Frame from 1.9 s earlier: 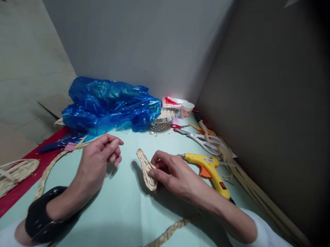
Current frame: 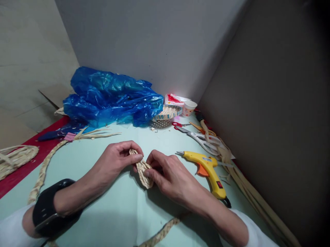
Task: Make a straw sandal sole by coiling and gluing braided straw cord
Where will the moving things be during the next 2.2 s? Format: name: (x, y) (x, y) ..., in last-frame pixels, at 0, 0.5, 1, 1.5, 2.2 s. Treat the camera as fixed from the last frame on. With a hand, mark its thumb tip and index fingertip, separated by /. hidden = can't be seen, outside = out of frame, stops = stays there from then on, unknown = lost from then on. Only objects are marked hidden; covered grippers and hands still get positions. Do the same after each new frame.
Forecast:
left hand: (147, 156)/(143, 157) (142, 142)/(146, 140) (146, 151)/(146, 144) (149, 157)/(148, 153) (148, 156)/(144, 148)
right hand: (148, 171)/(148, 172) (148, 167)/(152, 168) (153, 166)/(149, 163) (164, 150)/(157, 154) (214, 148)/(210, 153)

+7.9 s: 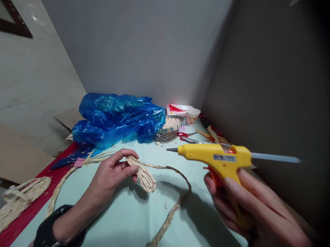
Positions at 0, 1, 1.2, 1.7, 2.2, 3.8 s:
coiled straw sole with braided cord: (143, 174) (137, 184) (137, 182) (143, 182) (145, 185) (141, 199)
left hand: (140, 165)/(136, 160) (141, 184)/(140, 181) (144, 184)/(142, 169) (144, 173)/(143, 185) (144, 172)/(148, 182) (141, 152)/(140, 143)

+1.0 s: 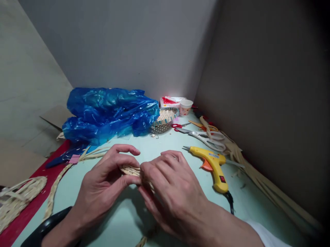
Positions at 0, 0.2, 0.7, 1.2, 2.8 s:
coiled straw sole with braided cord: (135, 172) (135, 170) (141, 171) (143, 173) (140, 185)
left hand: (140, 171)/(138, 168) (142, 171)/(139, 158) (141, 162)/(141, 173) (141, 161)/(146, 171) (137, 143)/(136, 135)
right hand: (142, 182)/(141, 179) (146, 179)/(141, 172) (149, 177)/(148, 175) (150, 176)/(149, 179) (164, 156)/(169, 165)

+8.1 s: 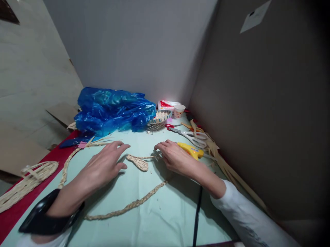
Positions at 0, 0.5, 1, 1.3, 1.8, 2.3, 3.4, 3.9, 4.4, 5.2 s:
coiled straw sole with braided cord: (138, 163) (142, 161) (143, 149) (143, 153) (143, 155) (144, 158) (142, 157) (148, 161) (152, 175) (154, 187)
left hand: (125, 161)/(129, 150) (135, 156)/(136, 157) (143, 146)/(137, 134) (148, 148)/(141, 140) (145, 145)/(140, 136) (142, 145)/(140, 149) (153, 154)/(150, 154) (145, 148)/(143, 150) (154, 158)/(152, 164) (157, 167)/(158, 163)
right hand: (156, 160)/(156, 154) (154, 161)/(148, 159) (151, 151)/(147, 153) (150, 151)/(147, 150) (152, 155)/(149, 155) (149, 157)/(149, 157) (146, 160)/(146, 158) (165, 149)/(158, 152) (163, 143)/(159, 141) (157, 150)/(150, 135)

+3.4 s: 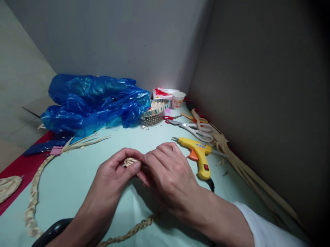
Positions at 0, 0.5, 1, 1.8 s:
coiled straw sole with braided cord: (134, 163) (142, 169) (149, 191) (153, 205)
left hand: (148, 159)/(144, 160) (136, 151)/(135, 154) (150, 166)/(147, 174) (156, 179)/(156, 168)
right hand: (138, 169)/(140, 164) (165, 152)/(156, 156) (162, 144)/(155, 141) (154, 153)/(143, 133)

